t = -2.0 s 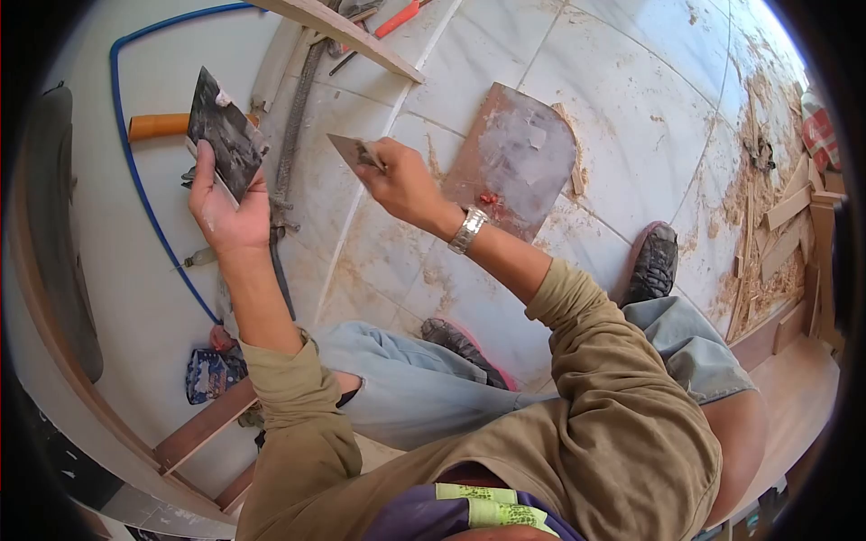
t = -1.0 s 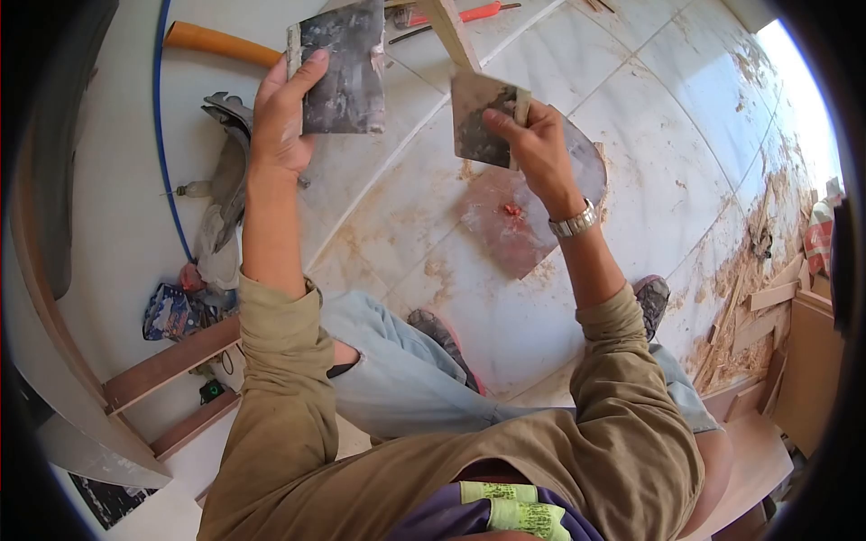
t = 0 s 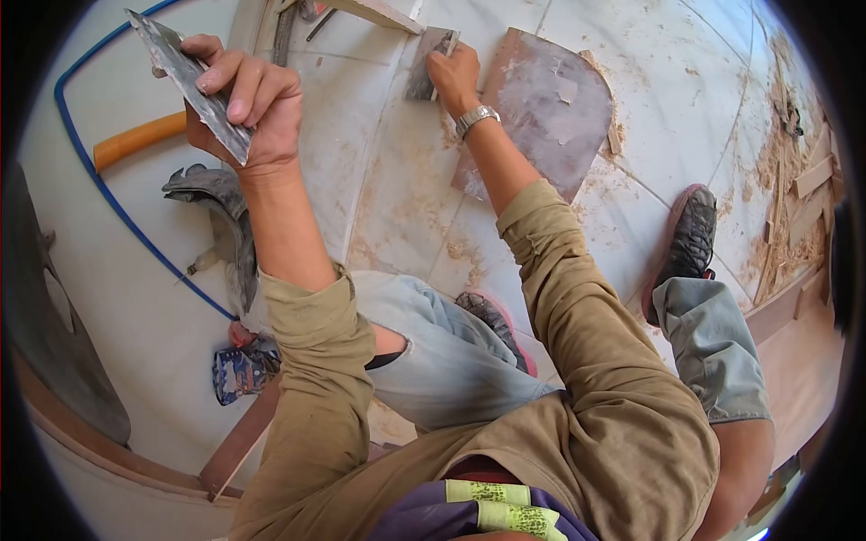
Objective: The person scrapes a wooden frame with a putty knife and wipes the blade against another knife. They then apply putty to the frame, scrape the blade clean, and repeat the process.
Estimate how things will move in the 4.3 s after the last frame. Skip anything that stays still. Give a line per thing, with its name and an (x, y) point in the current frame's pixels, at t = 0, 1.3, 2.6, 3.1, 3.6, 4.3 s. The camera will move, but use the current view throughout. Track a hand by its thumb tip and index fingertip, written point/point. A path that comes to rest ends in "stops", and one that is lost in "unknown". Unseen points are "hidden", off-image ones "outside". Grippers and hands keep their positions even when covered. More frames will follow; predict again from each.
smaller metal putty scraper: (430, 65) (433, 61) (415, 57) (412, 48) (416, 51) (425, 54)
left hand: (181, 84)/(189, 44) (173, 78)/(190, 28) (162, 99)/(177, 34) (161, 97)/(177, 36) unknown
right hand: (439, 57)/(436, 60) (437, 55)/(436, 57) (419, 53)/(418, 52) (411, 52)/(410, 46) (418, 51)/(416, 49) (426, 55)/(422, 51)

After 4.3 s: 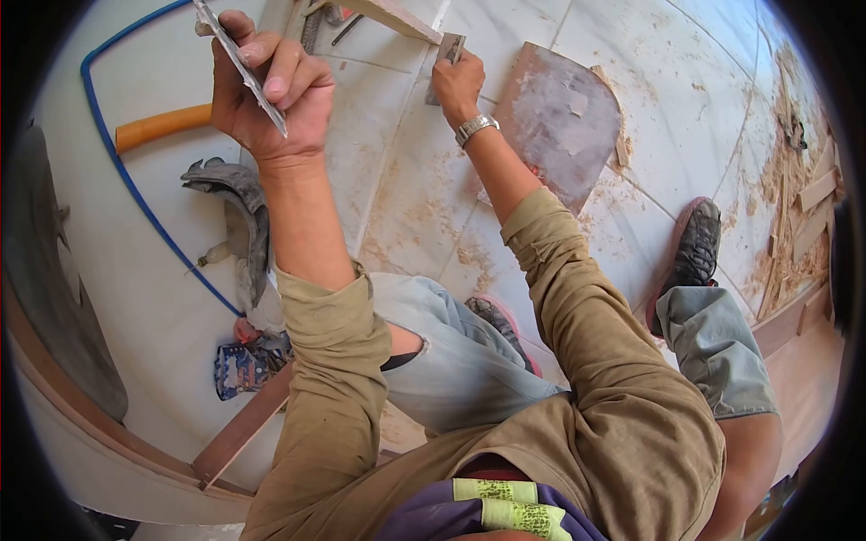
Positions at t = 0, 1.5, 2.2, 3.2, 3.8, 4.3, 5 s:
wide dark metal putty scraper: (242, 68) (224, 79) (317, 81) (290, 82) (275, 76) (286, 68) (286, 67)
smaller metal putty scraper: (445, 65) (445, 61) (481, 84) (417, 118) (445, 65) (431, 52) (433, 49)
left hand: (218, 65)/(234, 17) (194, 67)/(207, 33) (288, 66)/(297, 48) (264, 69)/(263, 53) (239, 59)/(236, 37) (255, 49)/(251, 26) (255, 49)/(251, 26)
right hand: (446, 65)/(442, 61) (444, 68)/(439, 60) (481, 89)/(474, 74) (456, 126)/(415, 103) (446, 69)/(441, 60) (435, 57)/(430, 53) (430, 59)/(424, 40)

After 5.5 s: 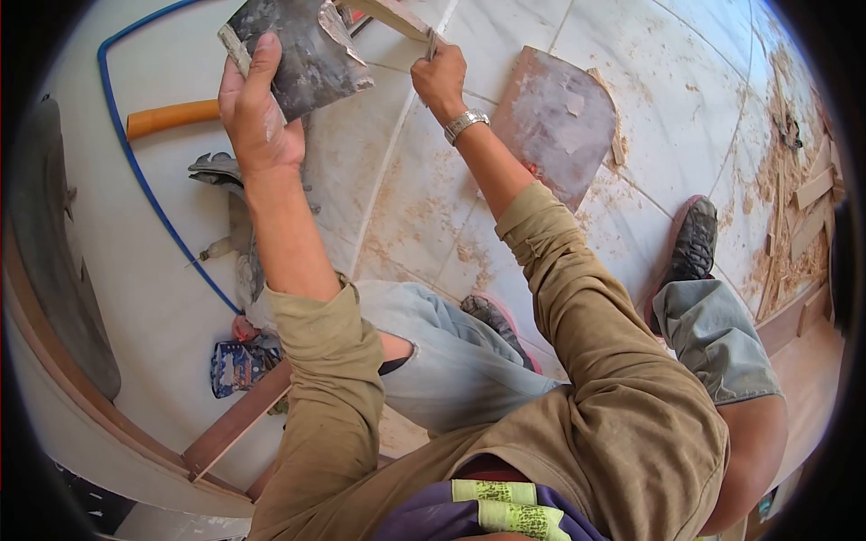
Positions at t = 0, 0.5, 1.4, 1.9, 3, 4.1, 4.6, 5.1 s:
smaller metal putty scraper: (432, 50) (436, 60) (428, 64) (447, 72) (439, 65) (443, 53) (433, 60) (425, 45)
right hand: (424, 59)/(421, 45) (434, 62)/(429, 51) (430, 58)/(426, 54) (448, 67)/(445, 67) (439, 58)/(436, 56) (441, 53)/(439, 48) (431, 68)/(430, 58) (432, 56)/(424, 38)

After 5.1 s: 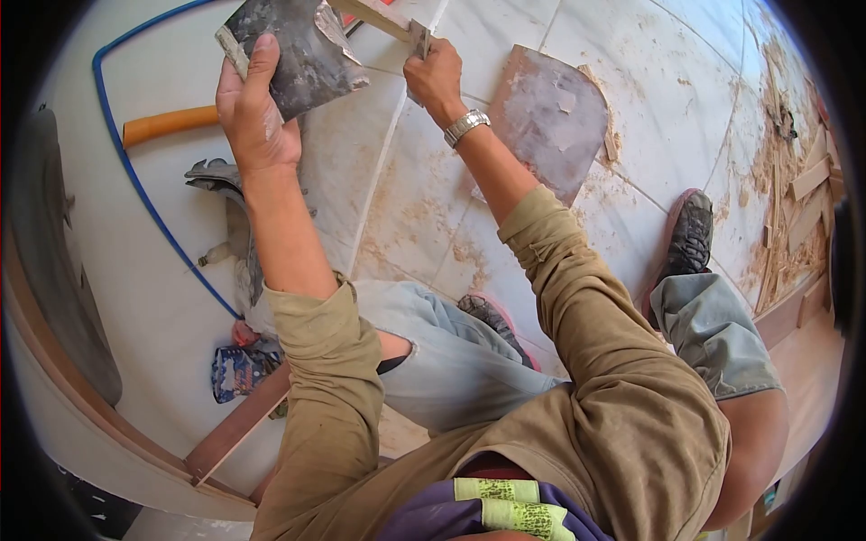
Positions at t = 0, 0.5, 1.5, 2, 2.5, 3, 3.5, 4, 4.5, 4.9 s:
wide dark metal putty scraper: (294, 57) (285, 61) (290, 57) (285, 60) (288, 58) (282, 59) (279, 61) (272, 65) (323, 71) (261, 90)
smaller metal putty scraper: (417, 47) (424, 56) (435, 70) (419, 62) (419, 52) (424, 50) (415, 85) (377, 58) (396, 36) (401, 70)
left hand: (268, 38)/(263, 19) (261, 43)/(254, 24) (264, 40)/(262, 21) (258, 44)/(256, 24) (261, 41)/(258, 25) (255, 44)/(253, 26) (251, 47)/(249, 28) (244, 51)/(240, 32) (298, 57)/(303, 44) (237, 80)/(241, 61)
right hand: (424, 57)/(416, 40) (424, 62)/(421, 47) (434, 64)/(435, 62) (417, 56)/(414, 47) (418, 49)/(416, 37) (415, 62)/(421, 34) (415, 71)/(414, 70) (380, 48)/(383, 48) (421, 69)/(389, 26) (447, 86)/(384, 62)

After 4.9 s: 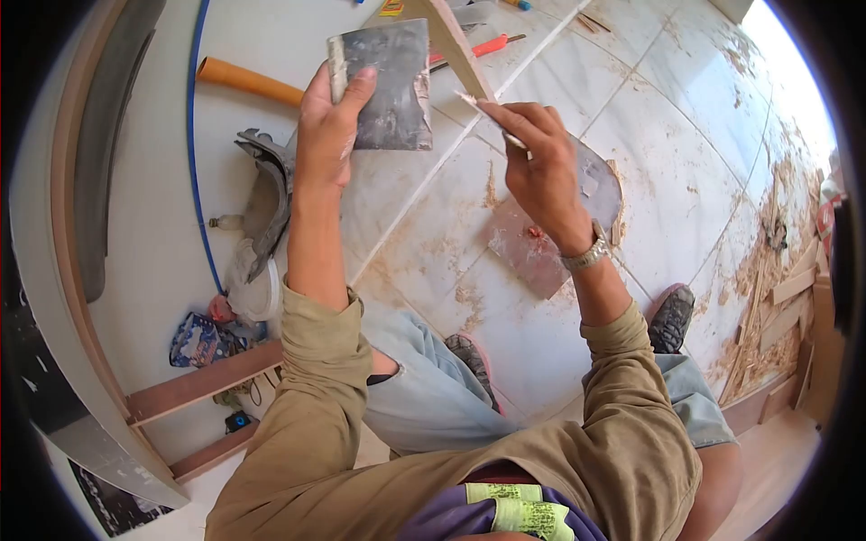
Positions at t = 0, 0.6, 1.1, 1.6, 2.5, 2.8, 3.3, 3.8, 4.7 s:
wide dark metal putty scraper: (382, 87) (348, 71) (367, 74) (372, 73) (373, 71) (368, 67) (367, 67) (350, 58) (355, 55)
smaller metal putty scraper: (490, 119) (478, 142) (493, 101) (479, 95) (468, 86) (484, 94) (484, 89) (468, 76) (477, 73)
left hand: (371, 69)/(373, 56) (341, 63)/(332, 48) (349, 61)/(342, 52) (353, 61)/(349, 51) (354, 59)/(350, 47) (349, 57)/(345, 47) (346, 57)/(342, 47) (328, 47)/(322, 41) (332, 45)/(331, 45)
right hand: (516, 143)/(483, 109) (491, 156)/(479, 142) (481, 112)/(495, 92) (470, 108)/(480, 80) (462, 102)/(473, 75) (479, 109)/(482, 85) (477, 103)/(480, 79) (460, 95)/(463, 70) (469, 94)/(475, 66)

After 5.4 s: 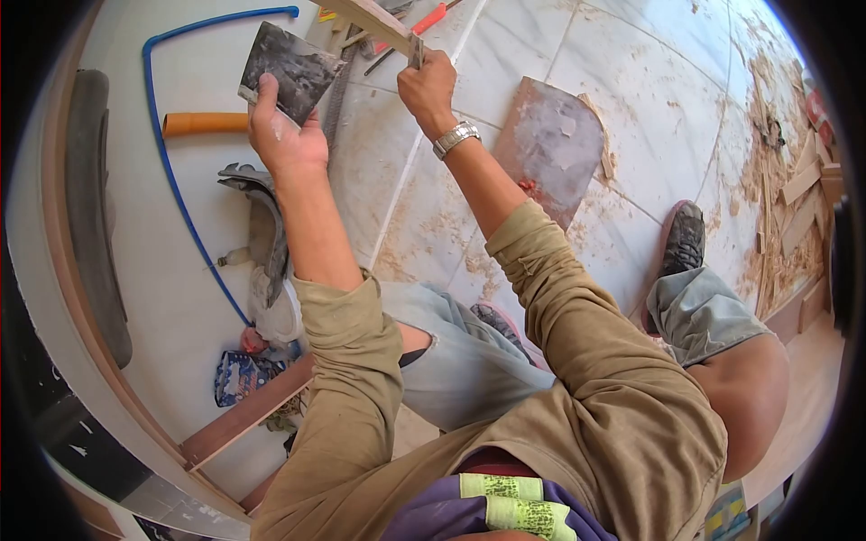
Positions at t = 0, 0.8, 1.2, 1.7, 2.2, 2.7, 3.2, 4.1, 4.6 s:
wide dark metal putty scraper: (290, 73) (282, 80) (288, 112) (356, 163) (278, 192) (254, 197) (266, 152) (345, 192) (357, 184)
smaller metal putty scraper: (414, 51) (409, 47) (432, 60) (332, 106) (304, 145) (441, 82) (364, 148) (425, 29) (446, 41)
left hand: (267, 74)/(268, 74) (259, 80)/(260, 81) (264, 114)/(271, 107) (332, 168)/(340, 161) (266, 210)/(269, 190) (228, 200)/(233, 153) (228, 145)/(236, 110) (328, 191)/(334, 181) (339, 183)/(343, 174)
right hand: (415, 68)/(411, 57) (406, 72)/(410, 47) (428, 73)/(435, 46) (373, 116)/(322, 105) (350, 132)/(291, 136) (400, 75)/(407, 55) (453, 121)/(365, 122) (444, 40)/(430, 28) (455, 52)/(446, 39)

